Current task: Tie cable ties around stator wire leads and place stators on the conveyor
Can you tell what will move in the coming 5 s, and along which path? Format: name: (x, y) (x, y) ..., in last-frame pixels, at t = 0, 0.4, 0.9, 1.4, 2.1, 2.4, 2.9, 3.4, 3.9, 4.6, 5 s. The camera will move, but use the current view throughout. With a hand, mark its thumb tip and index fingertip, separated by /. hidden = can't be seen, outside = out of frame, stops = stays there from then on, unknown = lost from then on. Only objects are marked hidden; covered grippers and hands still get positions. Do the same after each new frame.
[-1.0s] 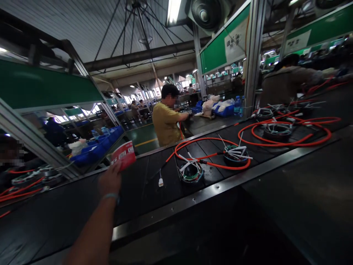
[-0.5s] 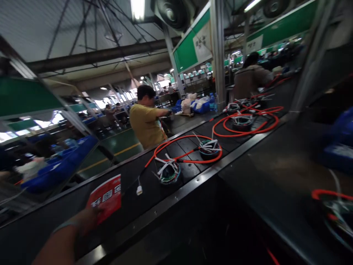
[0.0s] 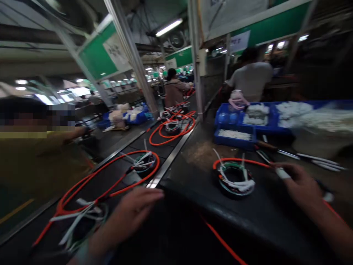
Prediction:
white cable tie: hidden (272, 211) (259, 206) (254, 190) (255, 192) (249, 177) (241, 161) (240, 162) (242, 160) hidden hidden
right hand: (282, 170)/(276, 168) outside/(310, 260) (294, 258)/(277, 240) (254, 195)/(257, 192) (256, 199)/(259, 195) (250, 187)/(254, 188) (248, 174)/(248, 178) (241, 175)/(242, 181) (249, 171)/(253, 181) (342, 128)/(328, 124) (310, 191)/(300, 184)

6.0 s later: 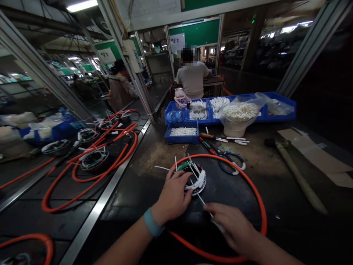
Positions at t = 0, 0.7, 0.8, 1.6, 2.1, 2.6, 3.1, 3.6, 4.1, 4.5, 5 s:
stator with orange cable: (191, 178) (191, 177) (191, 177) (190, 177) (189, 178) (188, 176) (186, 182) (185, 184) stops
blue-handled scissors: (229, 161) (229, 161) (229, 161) (229, 161) (229, 161) (229, 161) (227, 161) (231, 167) (271, 150) (225, 198) (222, 186)
white cable tie: (202, 201) (199, 199) (198, 197) (196, 193) (189, 166) (188, 164) hidden hidden hidden hidden hidden
left hand: (190, 190)/(194, 174) (190, 193)/(199, 187) (190, 192)/(199, 187) (190, 192)/(199, 187) (191, 195)/(189, 194) (196, 202)/(190, 193) (188, 202)/(188, 191) (182, 204)/(183, 189) (185, 200)/(185, 189) (188, 182)/(188, 181) (184, 172)/(184, 164)
right hand: (222, 223)/(211, 222) (205, 207)/(202, 203) (202, 202)/(201, 199) (198, 194)/(200, 193) (192, 185)/(196, 190) (191, 178)/(190, 184) (234, 162)/(229, 156) (239, 171)/(231, 155) (252, 157)/(253, 145) (227, 195)/(215, 188) (229, 183)/(217, 177)

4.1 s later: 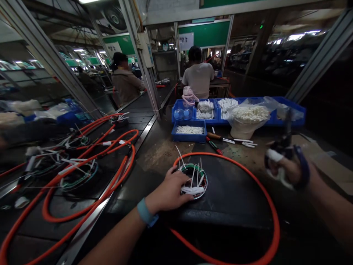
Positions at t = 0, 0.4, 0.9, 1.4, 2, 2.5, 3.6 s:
blue-handled scissors: (287, 153) (237, 198) (232, 186) (231, 183) (208, 176) (207, 180) (213, 194)
left hand: (196, 198)/(196, 186) (199, 179)/(199, 179) (195, 169)/(196, 161) (185, 159)/(185, 156) (182, 159)/(182, 159) (180, 169)/(183, 165) (194, 181)/(194, 182)
right hand: (265, 159)/(266, 147) (238, 195)/(224, 188) (239, 183)/(226, 177) (230, 179)/(222, 173) (210, 170)/(206, 170) (209, 174)/(202, 172) (220, 189)/(212, 189)

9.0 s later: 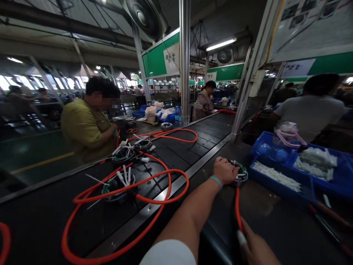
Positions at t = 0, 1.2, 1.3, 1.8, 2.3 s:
stator with orange cable: (236, 173) (233, 161) stops
stator with looped orange cable: (119, 186) (51, 198) (40, 200) (35, 194) hidden
left hand: (240, 166)/(237, 172) (109, 226)/(120, 208) (105, 231)/(110, 219) (145, 147)/(142, 145) unknown
right hand: (241, 239)/(232, 218) (233, 209)/(234, 212) (234, 210)/(234, 211) (240, 215)/(235, 203) (238, 214)/(233, 203)

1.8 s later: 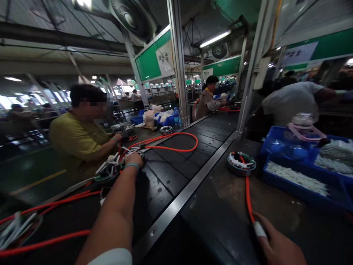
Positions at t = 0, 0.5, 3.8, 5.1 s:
stator with orange cable and loose white leads: (134, 155) hidden outside hidden

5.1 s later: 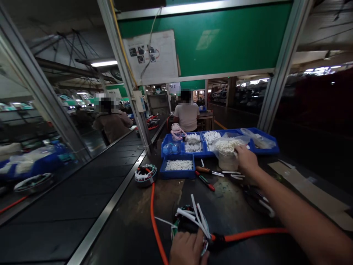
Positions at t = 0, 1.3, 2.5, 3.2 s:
stator with orange cable and loose white leads: (191, 227) (193, 233) (193, 234) (193, 229)
left hand: (206, 249)/(203, 231) (186, 263)/(189, 232) (192, 261)/(194, 239) (196, 256)/(195, 247)
right hand: (236, 153)/(233, 150) outside outside outside

